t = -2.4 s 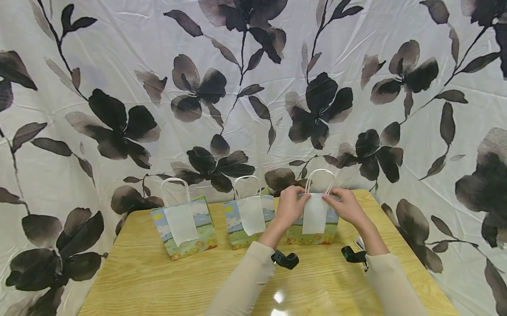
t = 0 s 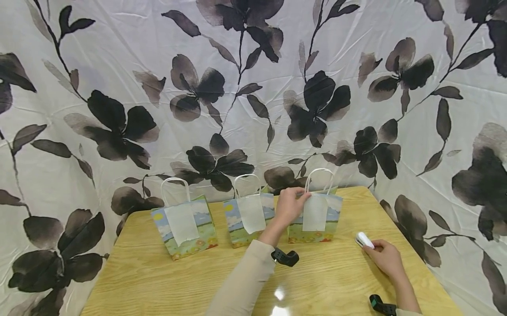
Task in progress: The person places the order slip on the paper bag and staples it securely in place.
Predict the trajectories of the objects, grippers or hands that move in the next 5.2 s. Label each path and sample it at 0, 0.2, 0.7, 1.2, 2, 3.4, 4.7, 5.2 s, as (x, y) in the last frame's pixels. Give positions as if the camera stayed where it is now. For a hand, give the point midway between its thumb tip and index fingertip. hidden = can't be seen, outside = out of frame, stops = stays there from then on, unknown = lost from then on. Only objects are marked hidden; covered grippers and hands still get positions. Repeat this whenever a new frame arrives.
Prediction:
small white stapler: (365, 241) (366, 237) (365, 230) (359, 225) (345, 202) (322, 197) (317, 192) (317, 191)
right hand: (357, 243) (357, 239) (356, 228) (346, 220) (329, 199) (310, 194) stops

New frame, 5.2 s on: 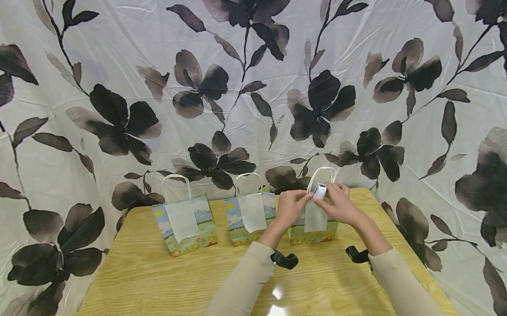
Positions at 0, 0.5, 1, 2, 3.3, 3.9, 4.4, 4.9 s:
small white stapler: (320, 192) (317, 192) (318, 194) (317, 192) (322, 192) (370, 200) (384, 226) (375, 236)
left hand: (304, 194) (304, 193) (304, 193) (304, 192) (305, 194) (307, 194) (312, 195) (309, 181)
right hand: (308, 194) (305, 196) (306, 199) (305, 196) (308, 192) (353, 194) (366, 220) (360, 230)

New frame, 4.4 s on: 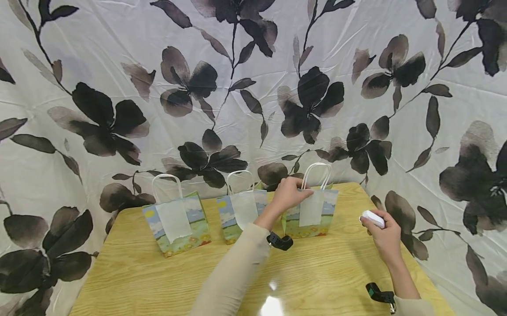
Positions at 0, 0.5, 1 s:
small white stapler: (373, 219) (365, 229) (361, 234)
left hand: (303, 191) (300, 178) (287, 225)
right hand: (356, 214) (351, 224) (348, 232)

